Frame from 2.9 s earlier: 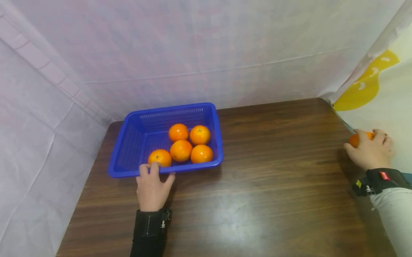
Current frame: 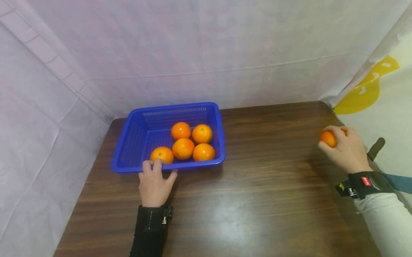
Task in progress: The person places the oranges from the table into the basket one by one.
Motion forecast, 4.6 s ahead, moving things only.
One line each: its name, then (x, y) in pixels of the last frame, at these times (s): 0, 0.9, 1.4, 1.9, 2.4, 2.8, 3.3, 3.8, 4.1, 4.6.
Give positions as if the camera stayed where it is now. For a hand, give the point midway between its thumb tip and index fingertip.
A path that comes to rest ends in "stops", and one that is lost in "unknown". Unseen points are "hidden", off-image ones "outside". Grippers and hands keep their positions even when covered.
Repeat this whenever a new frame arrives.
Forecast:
orange: (332, 138) (315, 140) (306, 139) (297, 140) (286, 138) (275, 136) (263, 132) (250, 134) (248, 133) (240, 134)
right hand: (321, 136) (302, 138) (293, 138) (284, 138) (273, 138) (263, 134) (251, 132) (238, 134) (236, 134) (228, 135)

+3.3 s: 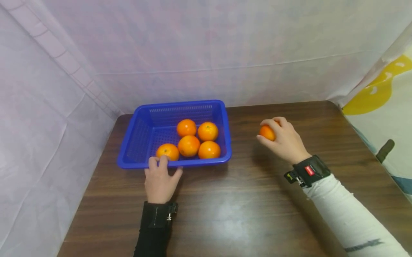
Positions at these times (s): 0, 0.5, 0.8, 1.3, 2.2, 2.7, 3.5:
orange: (270, 131) (257, 133) (255, 132) (246, 133) (234, 130) (222, 128) (209, 129)
right hand: (257, 131) (244, 133) (242, 133) (234, 134) (221, 131) (210, 131) (199, 130)

